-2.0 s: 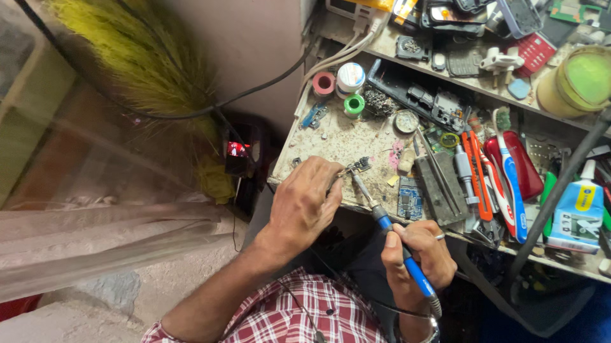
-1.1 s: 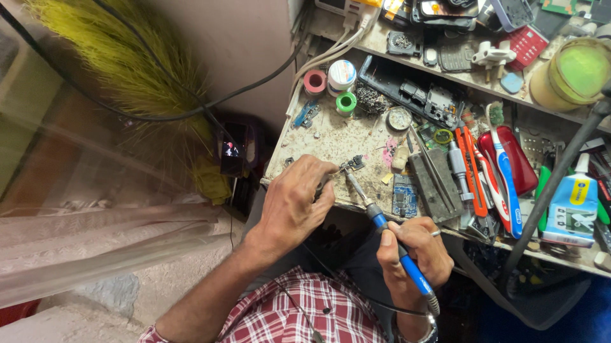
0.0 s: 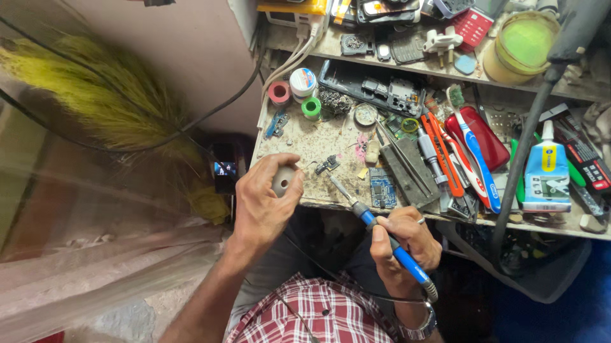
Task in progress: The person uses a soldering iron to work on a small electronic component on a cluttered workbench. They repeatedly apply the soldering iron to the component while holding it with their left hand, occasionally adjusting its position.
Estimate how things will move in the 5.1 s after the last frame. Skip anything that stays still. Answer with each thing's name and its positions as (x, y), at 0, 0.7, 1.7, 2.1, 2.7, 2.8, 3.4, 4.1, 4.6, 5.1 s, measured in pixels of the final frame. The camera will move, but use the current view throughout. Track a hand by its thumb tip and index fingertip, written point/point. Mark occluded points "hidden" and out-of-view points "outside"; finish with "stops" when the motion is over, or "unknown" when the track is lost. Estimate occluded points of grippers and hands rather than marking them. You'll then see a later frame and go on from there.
blue soldering iron: (378, 230) (380, 227) (387, 234) (397, 232) (388, 225) (388, 226) (393, 226) (403, 198) (361, 183) (345, 187)
small black circuit board with connector: (328, 165) (328, 165) (328, 165) (328, 167) (328, 171) (326, 172) (326, 172) (327, 174) (334, 187) (326, 184)
left hand: (301, 175)/(295, 160) (300, 175)/(283, 142) (309, 163)/(310, 146) (314, 176)/(334, 152) (320, 172)/(326, 152) (319, 172)/(327, 154) (316, 169)/(325, 153) (321, 189)/(315, 108) (313, 204)/(314, 111) (306, 192)/(301, 181)
right hand: (374, 225)/(383, 222) (378, 224)/(385, 219) (387, 231)/(396, 224) (397, 228)/(407, 221) (383, 226)/(393, 220) (385, 226)/(393, 219) (394, 229)/(402, 221) (386, 229)/(406, 203) (340, 186)/(347, 193) (332, 190)/(332, 189)

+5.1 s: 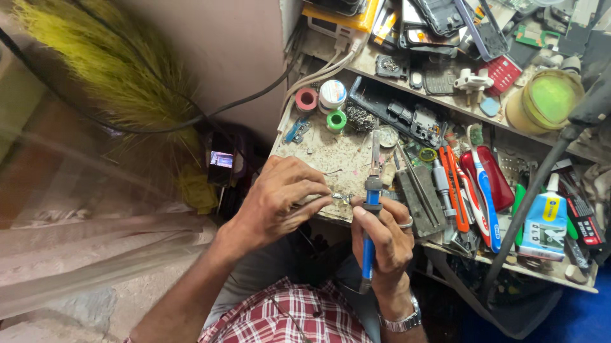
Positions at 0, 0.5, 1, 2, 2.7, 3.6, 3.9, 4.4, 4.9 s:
left hand: (329, 205)/(326, 193) (328, 203)/(326, 191) (328, 203)/(327, 189) (328, 202)/(326, 165) (328, 202)/(327, 167) (329, 206)/(330, 170) (332, 207)/(333, 170) (334, 212)/(340, 175) (335, 219)/(351, 171)

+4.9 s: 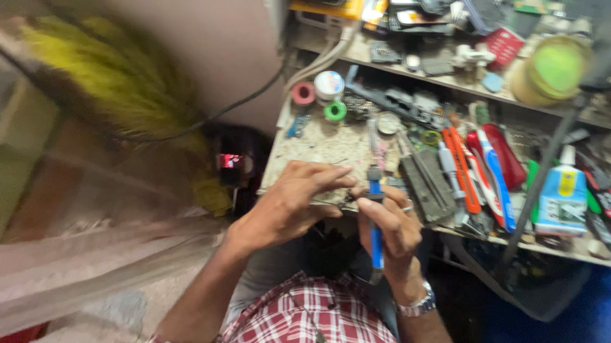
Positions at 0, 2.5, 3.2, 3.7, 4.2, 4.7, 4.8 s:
blue soldering iron: (375, 197) (414, 198) (427, 237) (432, 244) (427, 237) (420, 236) (420, 236)
small black circuit board with connector: (349, 197) (349, 185) stops
left hand: (337, 214)/(348, 165) outside (330, 201)/(340, 181) (346, 193)/(355, 173) stops
right hand: (359, 197)/(365, 198) (380, 207)/(407, 201) (438, 259)/(436, 225) (425, 237)/(425, 226) (410, 232)/(419, 220) (404, 235)/(411, 221) (404, 236)/(410, 222)

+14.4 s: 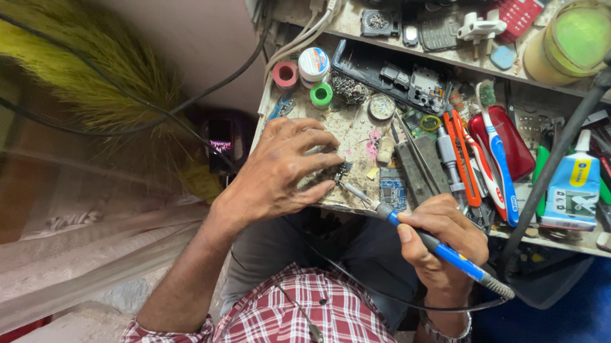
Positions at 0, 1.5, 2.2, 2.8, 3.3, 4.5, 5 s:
blue soldering iron: (414, 232) (422, 227) (421, 227) (419, 227) (419, 226) (426, 229) (420, 198)
small black circuit board with connector: (342, 171) (343, 170) (343, 169) (343, 169) (344, 169) (347, 170) (338, 156)
left hand: (330, 186)/(342, 159) (333, 186)/(343, 159) (332, 185)/(341, 159) (333, 184)/(341, 159) (333, 185)/(341, 159) (337, 187)/(344, 161) (319, 142)/(332, 109)
right hand: (399, 224)/(405, 215) (409, 216)/(414, 209) (408, 215)/(414, 210) (407, 215)/(412, 209) (406, 214)/(412, 209) (423, 224)/(427, 218) (279, 114)/(283, 109)

